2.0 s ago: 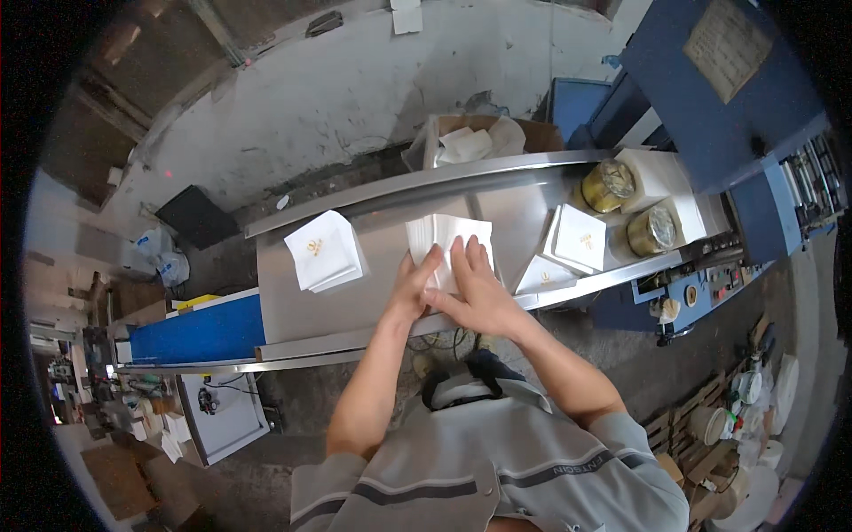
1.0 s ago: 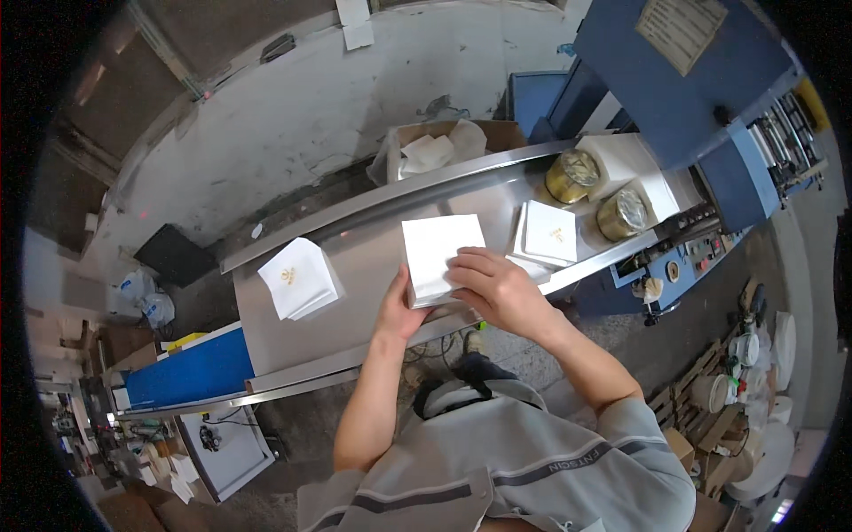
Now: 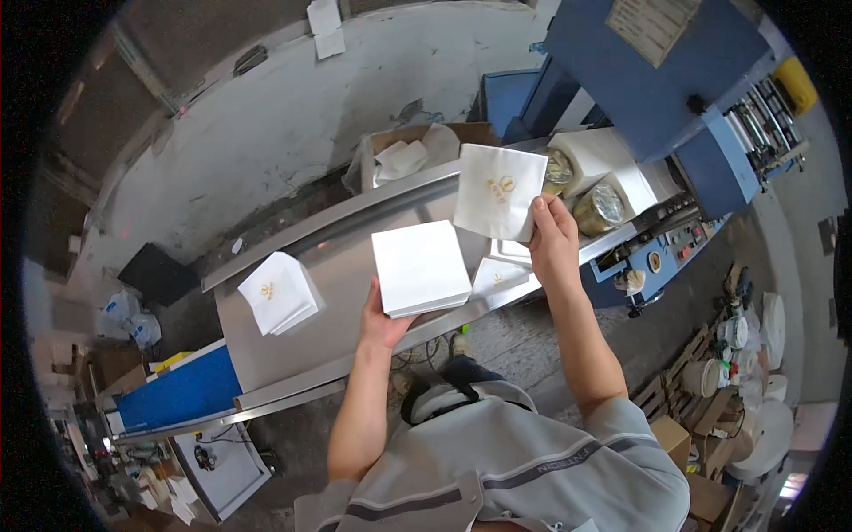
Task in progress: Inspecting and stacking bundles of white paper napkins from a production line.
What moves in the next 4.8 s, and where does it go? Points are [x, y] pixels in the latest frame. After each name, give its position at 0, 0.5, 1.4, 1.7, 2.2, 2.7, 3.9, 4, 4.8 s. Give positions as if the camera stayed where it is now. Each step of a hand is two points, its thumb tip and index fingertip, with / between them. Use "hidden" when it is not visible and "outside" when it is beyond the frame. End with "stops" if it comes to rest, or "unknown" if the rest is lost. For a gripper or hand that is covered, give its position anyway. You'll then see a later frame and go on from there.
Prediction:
stack of white napkins: [421, 269] [411, 269] [410, 263] [408, 254] [424, 257] [415, 335] [335, 452] [306, 459] [143, 441]
thin bunch of white napkins with gold logo: [499, 192] [535, 195] [531, 220] [531, 220] [531, 220] [531, 220] hidden hidden hidden
left hand: [373, 277]/[405, 260] [364, 278]/[397, 262] [361, 273]/[391, 256] [413, 266]/[407, 249] [368, 286]/[403, 255] [401, 359]/[395, 313] [329, 487]/[310, 453] [302, 493]/[284, 461] [233, 516]/[236, 511]
right hand: [540, 201]/[526, 201] [569, 201]/[560, 198] [493, 268]/[493, 241] [434, 262]/[437, 230] [496, 215]/[472, 222] [443, 321]/[462, 277] [340, 456]/[335, 403] [307, 461]/[302, 413] [139, 437]/[139, 422]

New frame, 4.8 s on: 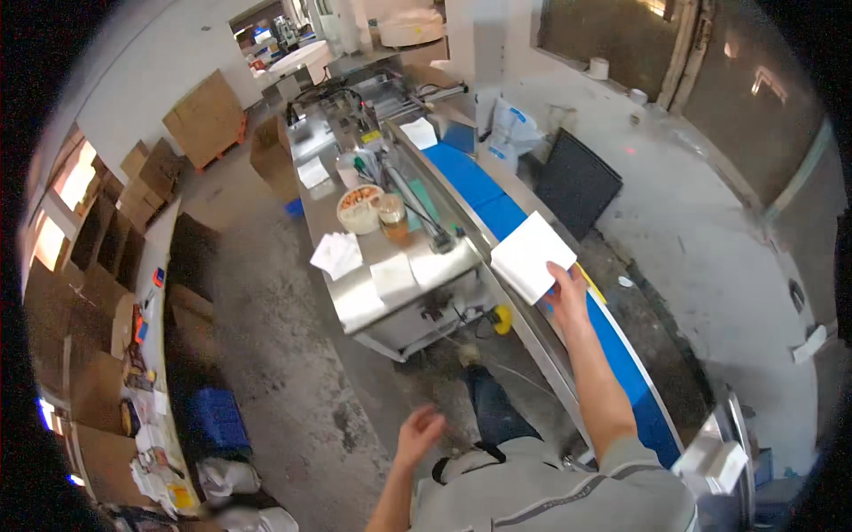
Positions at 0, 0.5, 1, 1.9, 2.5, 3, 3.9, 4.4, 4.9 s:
stack of white napkins: [532, 257] [451, 133] [439, 159] [440, 149] stops
thin bunch of white napkins with gold logo: hidden hidden hidden hidden hidden hidden outside hidden [640, 466]
left hand: [445, 421]/[436, 408] [412, 384]/[406, 390] [421, 339]/[414, 349] [416, 350]/[413, 354] [455, 399]/[454, 398] [567, 449]/[564, 449] [605, 525]/[601, 519] [673, 500]/[665, 497] [616, 465]/[626, 436]
right hand: [557, 264]/[561, 255] [461, 136]/[471, 141] [451, 158]/[465, 160] [451, 172]/[450, 171] [563, 343]/[562, 336] [685, 507]/[688, 498] outside unknown

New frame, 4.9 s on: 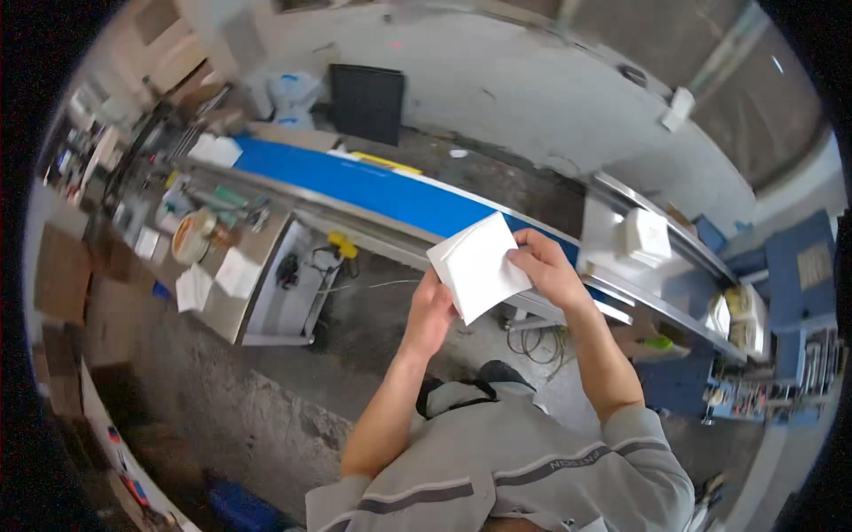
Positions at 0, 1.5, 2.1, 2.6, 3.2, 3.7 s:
thin bunch of white napkins with gold logo: [479, 266] [254, 177] [236, 164] [239, 155] [221, 140] [226, 159]
left hand: [452, 280]/[460, 253] [247, 185]/[251, 185] [228, 171]/[232, 175] [229, 160]/[237, 165] [228, 182]/[231, 186] [259, 241]/[264, 246]
right hand: [514, 254]/[509, 248] [261, 167]/[261, 169] [249, 156]/[251, 159] [245, 131]/[243, 143] [225, 131]/[225, 133] [228, 151]/[231, 144]

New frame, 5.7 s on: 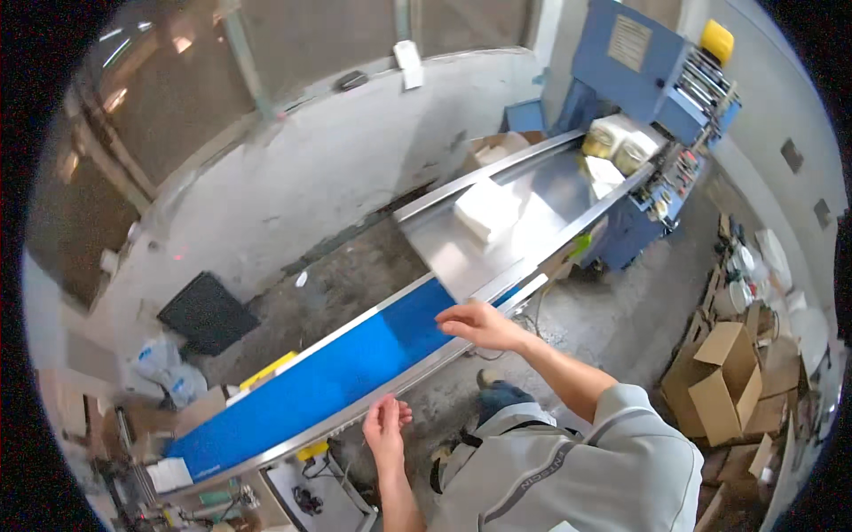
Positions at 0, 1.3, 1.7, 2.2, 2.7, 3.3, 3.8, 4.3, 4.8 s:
gold tape-wrapped can: [599, 141] [599, 141] [599, 141] [599, 141] [609, 161] [601, 153] [611, 134] [605, 139] [605, 139]
thick bundle of white napkins: hidden hidden hidden [604, 139] [601, 142] [593, 137] [562, 158] [559, 170] [560, 170]
left hand: [393, 402]/[397, 398] [581, 196]/[571, 195] [599, 133]/[585, 134] [607, 125]/[594, 133] [605, 129]/[594, 136] [587, 120]/[583, 126] [560, 141]/[543, 146] [563, 167]/[543, 173] [565, 169]/[545, 171]
right hand: [446, 328]/[439, 321] [606, 177]/[604, 165] [613, 176]/[606, 163] [596, 148]/[593, 134] [596, 165]/[595, 143] [597, 164]/[594, 143] [596, 139]/[592, 131] [569, 151]/[561, 171] [570, 153]/[559, 164]

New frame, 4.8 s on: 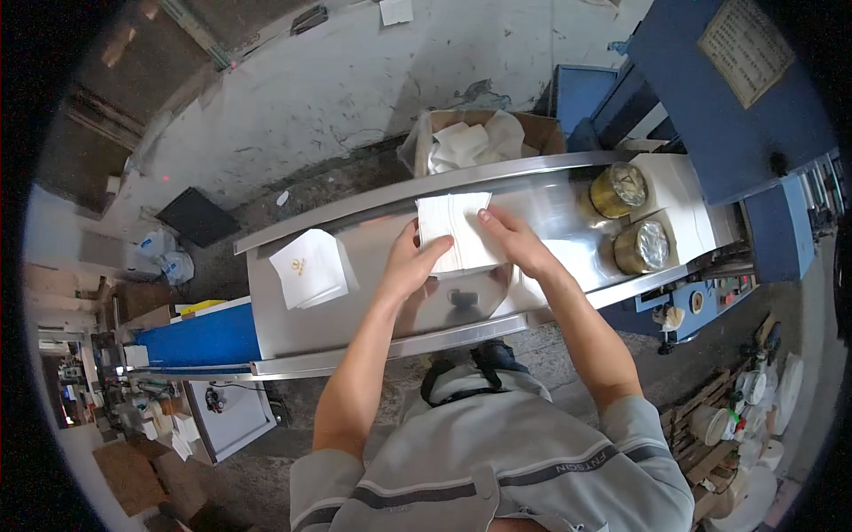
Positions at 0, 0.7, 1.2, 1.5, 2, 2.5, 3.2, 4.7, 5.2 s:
thick bundle of white napkins: [458, 233] [454, 226] [458, 225] [460, 228] [462, 228] [483, 228] [506, 219] [495, 212] [489, 216]
small stack of white napkins with gold logo: hidden hidden hidden hidden hidden [436, 236] [419, 253] stops
left hand: [455, 240]/[441, 222] [452, 237]/[438, 215] [468, 234]/[444, 213] [465, 235]/[443, 210] [464, 235]/[443, 209] [433, 242]/[426, 214] [385, 254]/[393, 246] [448, 217]/[460, 208] [447, 209]/[470, 199]
right hand: [486, 211]/[483, 211] [462, 246]/[497, 195] [476, 242]/[502, 194] [482, 241]/[504, 197] [488, 239]/[503, 197] [501, 235]/[507, 196] [528, 222]/[527, 184] [538, 223]/[531, 201] [534, 225]/[529, 202]

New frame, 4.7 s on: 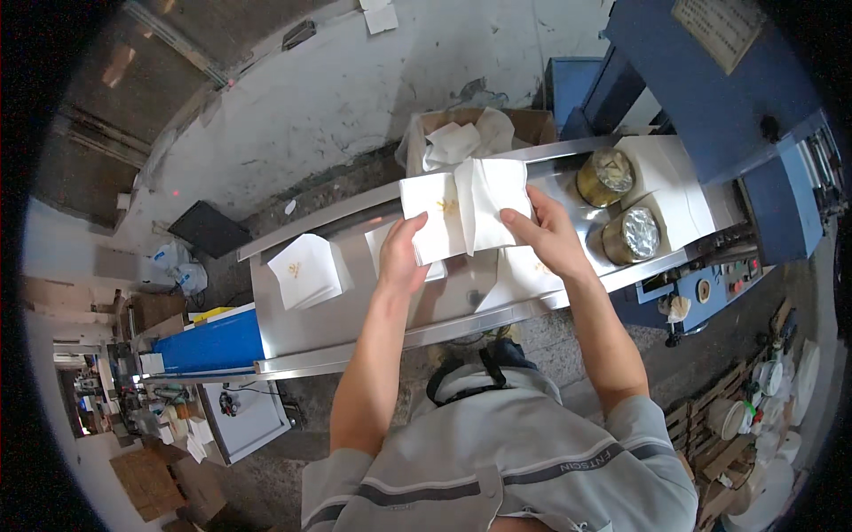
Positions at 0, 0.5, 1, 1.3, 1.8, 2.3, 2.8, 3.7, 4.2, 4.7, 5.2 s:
thick bundle of white napkins: [469, 207] [462, 212] [466, 212] [475, 209] [485, 201] [486, 203] [488, 205] [503, 203] [570, 188] [532, 204] [498, 226]
left hand: [424, 215]/[438, 206] [420, 207]/[446, 196] [459, 214]/[460, 197] [483, 217]/[475, 197] [457, 203]/[468, 193] [500, 209]/[486, 187] [506, 212]/[494, 190] [463, 215]/[467, 192] [434, 166]/[447, 151] [522, 217]/[523, 214] [477, 211]/[489, 208]
right hand: [508, 214]/[504, 194] [504, 216]/[502, 194] [507, 213]/[505, 195] [513, 213]/[519, 194] [527, 201]/[520, 186] [520, 212]/[522, 195] [518, 216]/[523, 189] [556, 211]/[555, 184] [603, 200]/[593, 184] [529, 258]/[532, 226] [546, 200]/[524, 192]

